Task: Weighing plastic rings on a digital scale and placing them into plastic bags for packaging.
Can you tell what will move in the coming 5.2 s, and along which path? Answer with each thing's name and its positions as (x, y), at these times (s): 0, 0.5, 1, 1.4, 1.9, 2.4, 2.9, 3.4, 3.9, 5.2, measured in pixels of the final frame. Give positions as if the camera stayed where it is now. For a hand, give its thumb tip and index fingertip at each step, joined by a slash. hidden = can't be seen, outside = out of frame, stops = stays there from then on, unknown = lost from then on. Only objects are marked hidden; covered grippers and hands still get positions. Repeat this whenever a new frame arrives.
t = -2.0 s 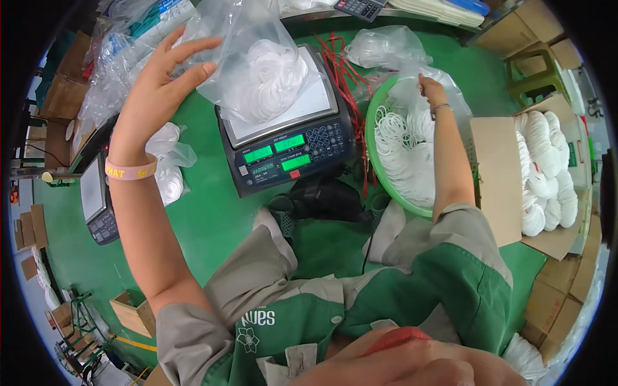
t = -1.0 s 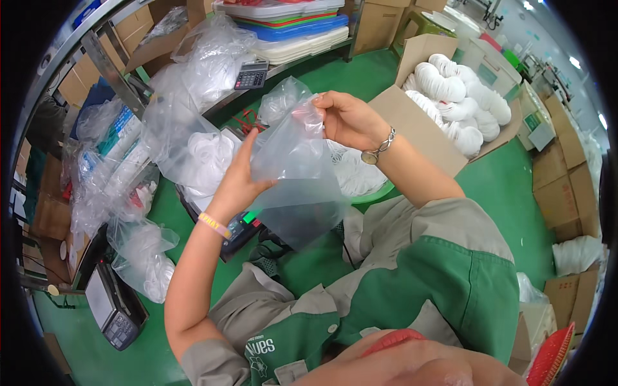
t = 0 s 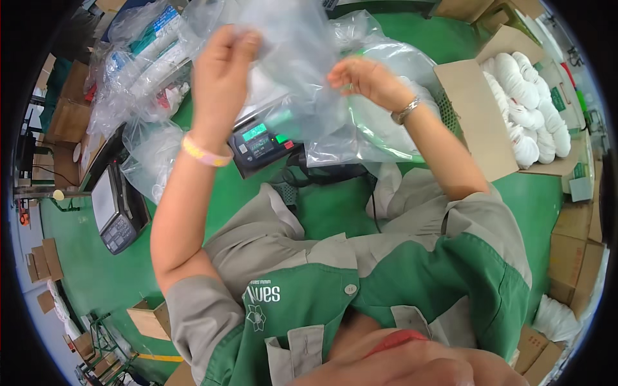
clear plastic bag of white rings: (238, 56) (238, 56) (238, 56) (238, 56) (238, 56) (238, 56) (247, 72) (262, 64) (242, 72) (242, 78)
clear plastic bag: (285, 68) (231, 144) (263, 148) (300, 151) (314, 176) (322, 185) (308, 166) (307, 165) (326, 156) (347, 163)
clear plastic bag: (386, 111) (385, 101) (294, 95) stops
left hand: (259, 38)/(263, 38) (220, 62)/(217, 72) (271, 76)/(273, 95) (256, 63)/(266, 81) (293, 154)/(294, 136) (275, 167)/(287, 167) (267, 129)/(279, 119) (276, 137)/(286, 128) (297, 171)/(292, 125) (306, 203)/(328, 160)
right hand: (353, 81)/(341, 78) (415, 84)/(413, 73) (279, 95)/(288, 102) (323, 120)/(329, 125) (354, 167)/(343, 142) (246, 45)/(240, 39) (253, 56)/(250, 51) (263, 37)/(258, 29) (307, 36)/(298, 33) (256, 79)/(254, 72)

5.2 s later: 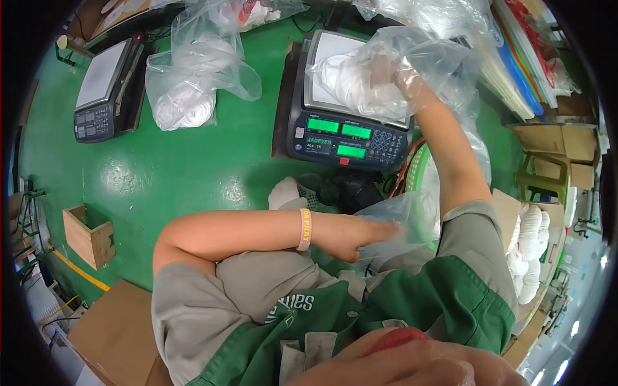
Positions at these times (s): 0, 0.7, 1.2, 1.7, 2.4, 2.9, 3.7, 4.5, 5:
clear plastic bag of white rings: (379, 75) (389, 83) (389, 83) (389, 83) (375, 64) (314, 114) (284, 116) stops
clear plastic bag: (396, 227) (408, 230) (392, 228) (382, 238) (381, 234) (371, 226) (371, 226) (383, 210) (390, 210)
clear plastic bag: (455, 187) (455, 187) (455, 187) (455, 187) (455, 187) (455, 187) (471, 168) (482, 178) (482, 178)
small bunch of white plastic rings: (372, 75) (471, 50) (398, 214) (363, 211) stops
left hand: (354, 252)/(399, 228) (365, 244)/(408, 219) (370, 243)/(398, 190) (364, 254)/(400, 209) (378, 236)/(399, 183) (262, 57)/(267, 45) (327, 178)/(344, 140) (358, 212)/(384, 203) (364, 214)/(384, 174)
right hand: (365, 73)/(365, 63) (470, 51)/(472, 45) (405, 221)/(402, 207) (391, 229)/(388, 221) (426, 51)/(430, 45) (489, 87)/(475, 56) (477, 172)/(476, 169) (413, 168)/(429, 162) (446, 194)/(448, 179)

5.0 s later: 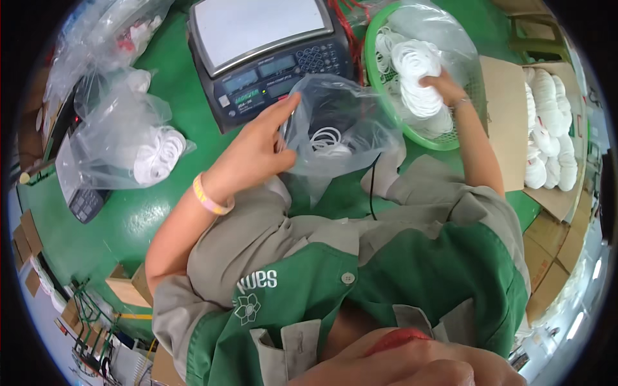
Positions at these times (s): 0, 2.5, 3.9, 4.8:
clear plastic bag: (338, 130) outside (254, 13) (243, 5)
large bunch of white plastic rings: (418, 75) outside hidden hidden

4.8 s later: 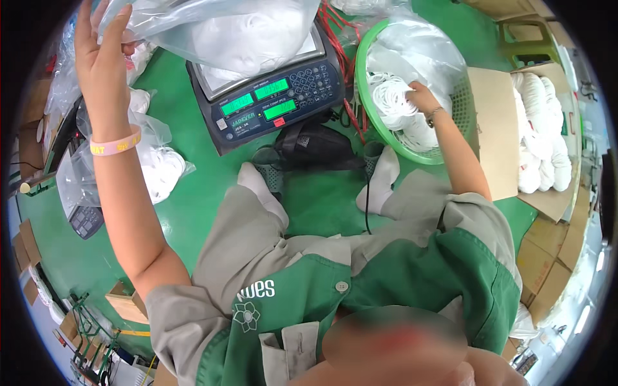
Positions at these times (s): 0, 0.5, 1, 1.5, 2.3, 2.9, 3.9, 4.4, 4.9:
bunch of white plastic rings: (394, 98) (438, 45) hidden hidden hidden hidden hidden hidden hidden
few white plastic rings: hidden hidden hidden hidden hidden hidden (382, 65) (417, 27) hidden
right hand: (405, 95)/(403, 91) (460, 45)/(451, 34) outside outside (406, 82)/(398, 84) (400, 91)/(409, 72) (378, 78)/(380, 69) (421, 23)/(418, 16) unknown

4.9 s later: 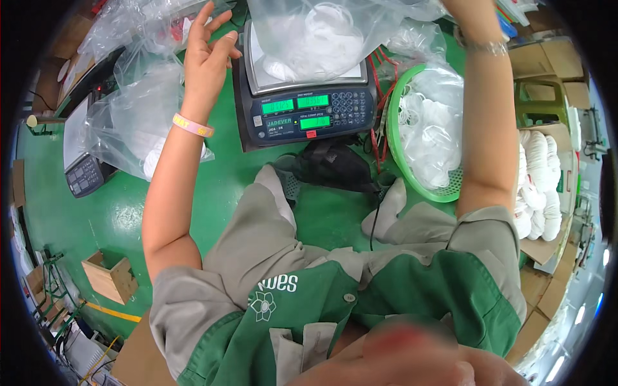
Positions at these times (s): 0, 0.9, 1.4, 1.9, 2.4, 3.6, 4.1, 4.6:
bunch of white plastic rings: hidden (417, 130) (429, 126) (465, 44) hidden hidden hidden hidden
pair of white plastic rings: hidden hidden hidden hidden hidden (467, 101) (456, 100) (462, 20)
left hand: (232, 34)/(213, 7) (233, 37)/(215, 9) (225, 38)/(207, 8) (222, 41)/(202, 14) (225, 40)/(207, 13) (227, 36)/(209, 9) (236, 30)/(212, 1) (287, 1)/outside
right hand: outside (421, 124)/(423, 126) (431, 126)/(431, 129) (484, 50)/(472, 42) outside (478, 111)/(460, 99) (467, 110)/(450, 99) outside

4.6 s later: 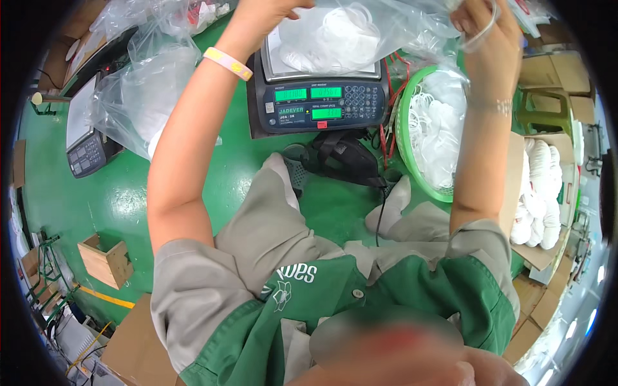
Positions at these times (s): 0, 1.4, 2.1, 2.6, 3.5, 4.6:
clear plastic bag: (343, 34) (295, 208) (280, 206) (280, 250) (241, 150) (241, 150)
clear plastic bag: (446, 95) (446, 95) (446, 95) (446, 95) (457, 111) (390, 250)
pair of white plastic rings: (477, 24) hidden hidden (349, 308) hidden (464, 248)
left hand: outside (258, 231)/(247, 225) (213, 204)/(208, 202) (141, 199)/(154, 202) (103, 110)/(78, 97) (399, 237)/(381, 237)
right hand: outside (304, 213)/(298, 211) (311, 184)/(301, 177) (357, 294)/(340, 284) (447, 129)/(443, 128) (458, 255)/(470, 218)

